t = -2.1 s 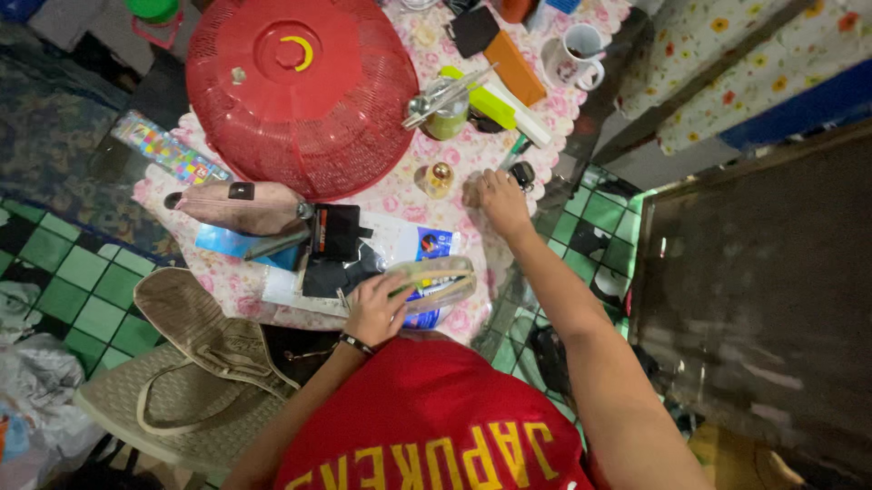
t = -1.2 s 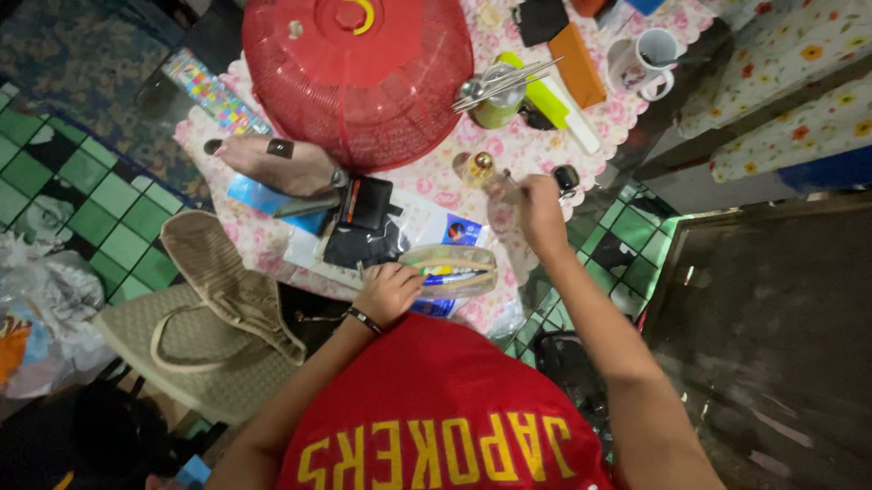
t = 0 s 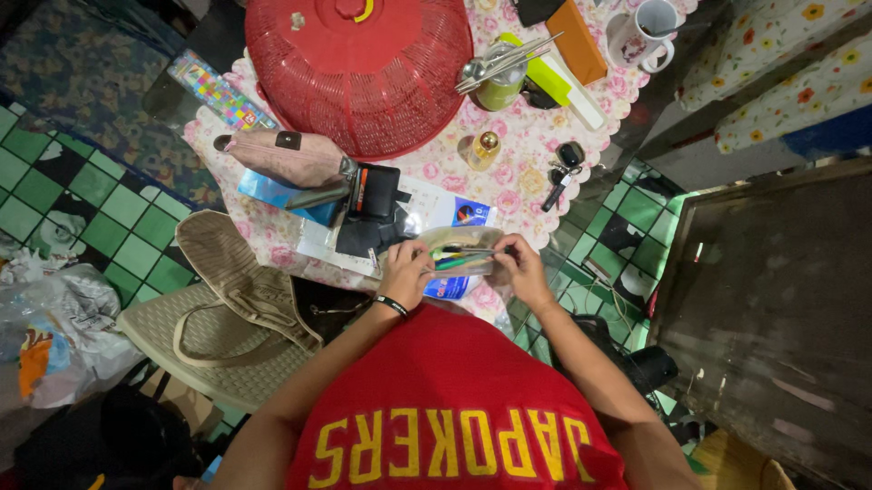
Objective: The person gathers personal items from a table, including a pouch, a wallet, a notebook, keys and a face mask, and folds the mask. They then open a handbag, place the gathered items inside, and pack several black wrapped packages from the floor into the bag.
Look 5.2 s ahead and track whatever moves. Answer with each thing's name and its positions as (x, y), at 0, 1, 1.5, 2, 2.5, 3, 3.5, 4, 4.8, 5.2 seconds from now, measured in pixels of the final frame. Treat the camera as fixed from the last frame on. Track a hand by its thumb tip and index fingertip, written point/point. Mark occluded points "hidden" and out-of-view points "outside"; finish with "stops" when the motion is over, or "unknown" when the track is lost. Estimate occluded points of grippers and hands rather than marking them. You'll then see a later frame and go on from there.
translucent beige zipper pouch: (461, 252) (452, 245) (462, 250) (448, 255) (446, 253) (413, 227) (402, 185) (407, 180) (394, 178) (394, 178)
lime green cutlery case cover: (540, 72) (540, 72) (540, 72) (540, 72) (540, 72) (540, 72) (540, 72) (540, 72) (540, 72) (522, 50)
left hand: (430, 277)/(431, 266) (449, 280)/(474, 265) (445, 279)/(467, 257) (480, 265)/(493, 252) (475, 222)/(471, 221) (413, 176)/(407, 177) (385, 130)/(383, 133) (417, 198)/(408, 154) (452, 209)/(459, 191) (453, 210)/(458, 195)
right hand: (497, 256)/(498, 250) (477, 275)/(476, 244) (526, 253)/(540, 234) (506, 264)/(505, 262) (485, 239)/(479, 229) (415, 240)/(415, 230) (405, 240)/(406, 230) (424, 254)/(418, 224) (569, 60)/(578, 41) (550, 79)/(554, 62)

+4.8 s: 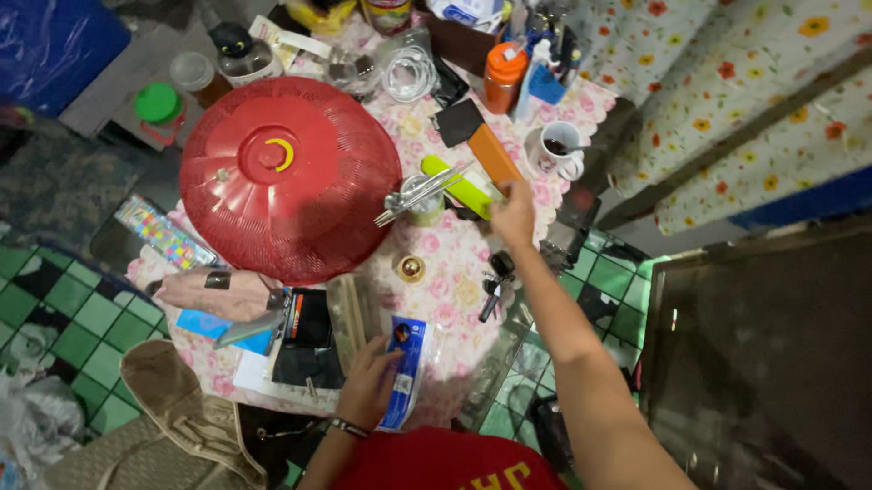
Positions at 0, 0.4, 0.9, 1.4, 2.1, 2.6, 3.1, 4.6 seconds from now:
lime green cutlery case cover: (459, 188) (456, 194) (432, 336) (414, 350) (401, 348) stops
white cutlery case tray: (480, 181) (480, 181) (480, 181) (484, 218) (432, 335) (433, 350) stops
metal cutlery set: (420, 195) (420, 195) (420, 195) (420, 195) (420, 195) (420, 195) (382, 198) (407, 373)
left hand: (392, 372)/(397, 354) (392, 374)/(395, 358) (423, 370)/(418, 340) (413, 375)/(405, 351) (386, 395)/(387, 357) (353, 380)/(360, 353) (325, 375)/(332, 354) (410, 380)/(408, 366)
right hand: (498, 204)/(504, 187) (482, 224)/(484, 210) (453, 388)/(458, 378) (499, 237)/(504, 236) (429, 375)/(437, 367) (434, 236)/(427, 207) (411, 193)/(412, 182) (426, 420)/(419, 420)

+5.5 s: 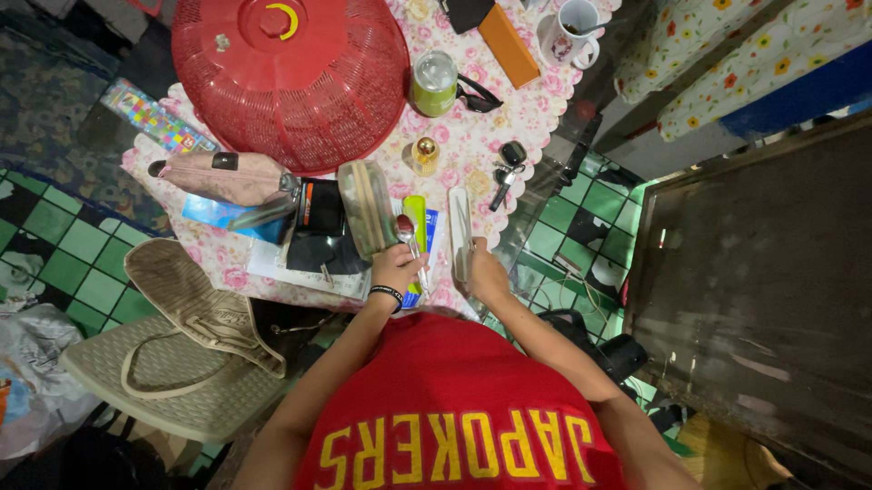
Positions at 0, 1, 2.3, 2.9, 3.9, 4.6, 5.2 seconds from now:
lime green cutlery case cover: (414, 231) (414, 231) (420, 231) (358, 218) (339, 209) (358, 216) (371, 220)
white cutlery case tray: (459, 231) (466, 226) (467, 231) (455, 258) (421, 271) (432, 271) (447, 271)
metal cutlery set: (413, 246) (466, 229) (468, 232) (456, 261) (419, 275) (426, 275) (441, 275)
left hand: (424, 259)/(420, 254) (474, 249)/(453, 207) (414, 231)/(412, 218) (351, 211)/(351, 198) (317, 193)/(322, 173) (343, 215)/(347, 175) (364, 224)/(374, 187)
right hand: (469, 252)/(476, 243) (478, 275)/(488, 253) (464, 263)/(487, 239) (471, 291)/(468, 243) (448, 310)/(423, 268) (442, 301)/(429, 259) (448, 289)/(447, 251)

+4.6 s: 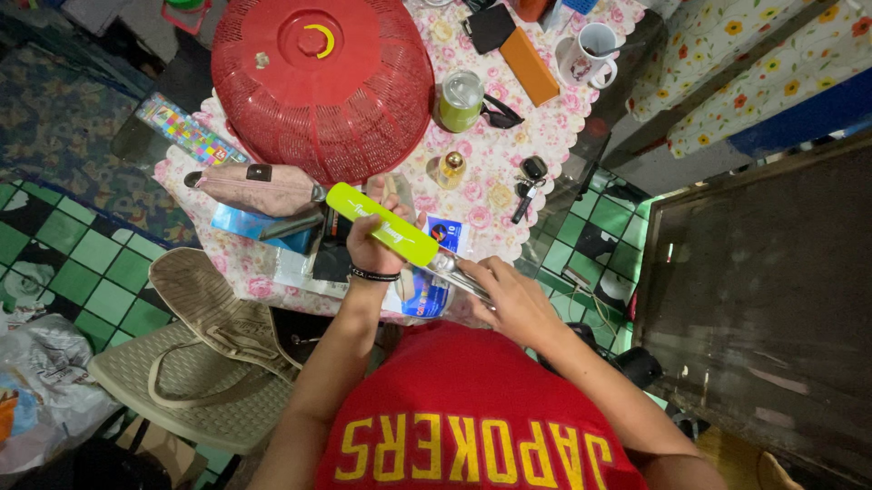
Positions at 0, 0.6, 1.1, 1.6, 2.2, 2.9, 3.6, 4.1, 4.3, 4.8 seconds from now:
lime green cutlery case cover: (381, 223) (394, 228) (427, 239) (432, 257) (437, 270) (439, 278) (440, 277) (448, 279) (448, 278) (455, 273)
white cutlery case tray: (461, 275) (477, 274) (496, 274) (506, 280) (507, 279) (507, 280) (506, 281) hidden hidden hidden
metal cutlery set: (462, 276) (478, 275) (496, 276) (505, 281) hidden hidden hidden hidden hidden hidden
left hand: (375, 220)/(378, 182) (395, 229)/(402, 193) (432, 242)/(440, 212) (442, 260)/(448, 229) (403, 269)/(409, 253) (404, 274)/(408, 260) (407, 277)/(409, 261) (418, 279)/(416, 260) (419, 278)/(416, 259) (433, 279)/(424, 254)
right hand: (474, 304)/(461, 262) (480, 292)/(481, 254) (476, 279)/(487, 247) (480, 286)/(487, 255) (486, 293)/(490, 263) (506, 290)/(495, 263) (510, 281)/(499, 264) (511, 282)/(501, 264) (514, 279)/(501, 262) (505, 282)/(502, 257)

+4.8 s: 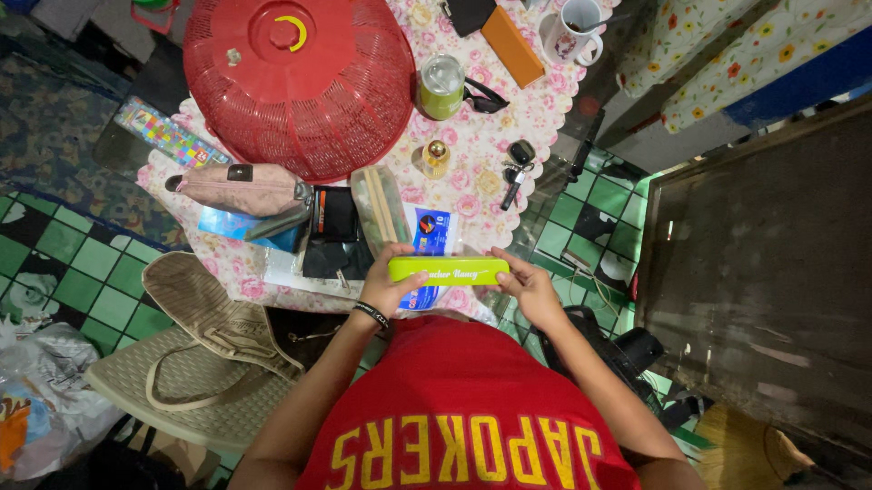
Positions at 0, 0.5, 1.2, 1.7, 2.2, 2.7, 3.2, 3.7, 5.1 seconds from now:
lime green cutlery case cover: (448, 269) (458, 285) (432, 248) (414, 253) stops
keys with black fob: (516, 169) (516, 169) (516, 169) (516, 169) (487, 186) (430, 258) (454, 218) stops
green jar with clear lid: (440, 87) (440, 87) (440, 87) (440, 87) (440, 87) (440, 87) (440, 87) (414, 70) (433, 97)
black glasses: (484, 97) (484, 97) (484, 97) (484, 97) (484, 97) (484, 97) (484, 97) (484, 97) (459, 111)
left hand: (425, 278)/(414, 253) (431, 290)/(431, 273) (383, 294)/(346, 270) (376, 290)/(355, 260) (378, 300)/(363, 271) (376, 303)/(360, 275) (373, 295)/(356, 271) (372, 287)/(353, 263) (381, 264)/(364, 239)
right hand: (498, 276)/(494, 251) (498, 275)/(487, 265) (445, 286)/(442, 266) (467, 238)/(476, 221) (485, 192)/(496, 158) (432, 258)/(429, 222) (446, 144)/(456, 103) (413, 109)/(430, 59) (472, 155)/(474, 139)

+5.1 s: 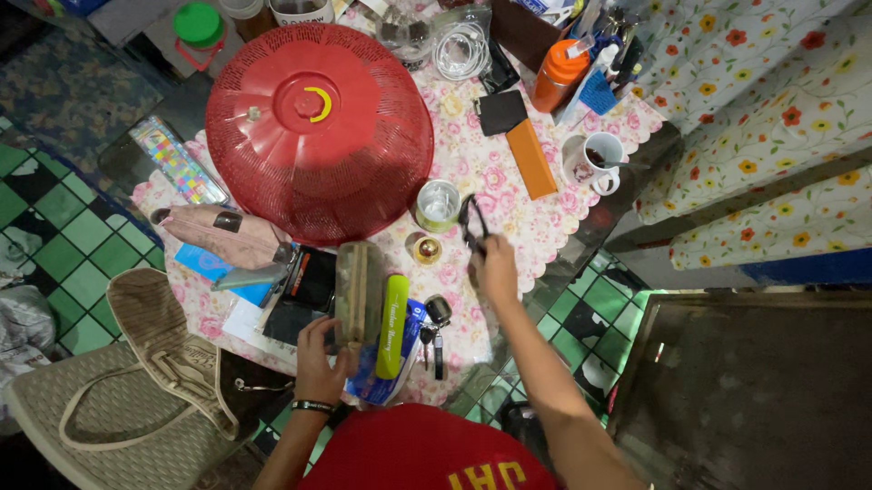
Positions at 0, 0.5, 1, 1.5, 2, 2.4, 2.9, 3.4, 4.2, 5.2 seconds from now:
black glasses: (473, 225) (482, 244) stops
orange glasses case: (530, 159) (528, 154) (527, 188) (484, 346) (454, 323) (440, 328) (433, 336) (438, 346) (442, 343) (457, 341)
left hand: (344, 349)/(336, 320) (343, 347)/(332, 322) (351, 348)/(344, 324) (436, 319)/(465, 329) (432, 328)/(454, 312) (419, 335)/(447, 340) (414, 337)/(442, 344) (435, 357)/(447, 340) (435, 354)/(436, 336) (435, 359)/(439, 341)
right hand: (475, 258)/(482, 243) (525, 185)/(560, 170) (519, 210)/(528, 209) (519, 359)/(497, 325) (426, 363)/(481, 324) (445, 347)/(473, 312) (436, 349)/(471, 324) (450, 357)/(486, 337) (448, 358)/(486, 332) (470, 330)/(478, 314)

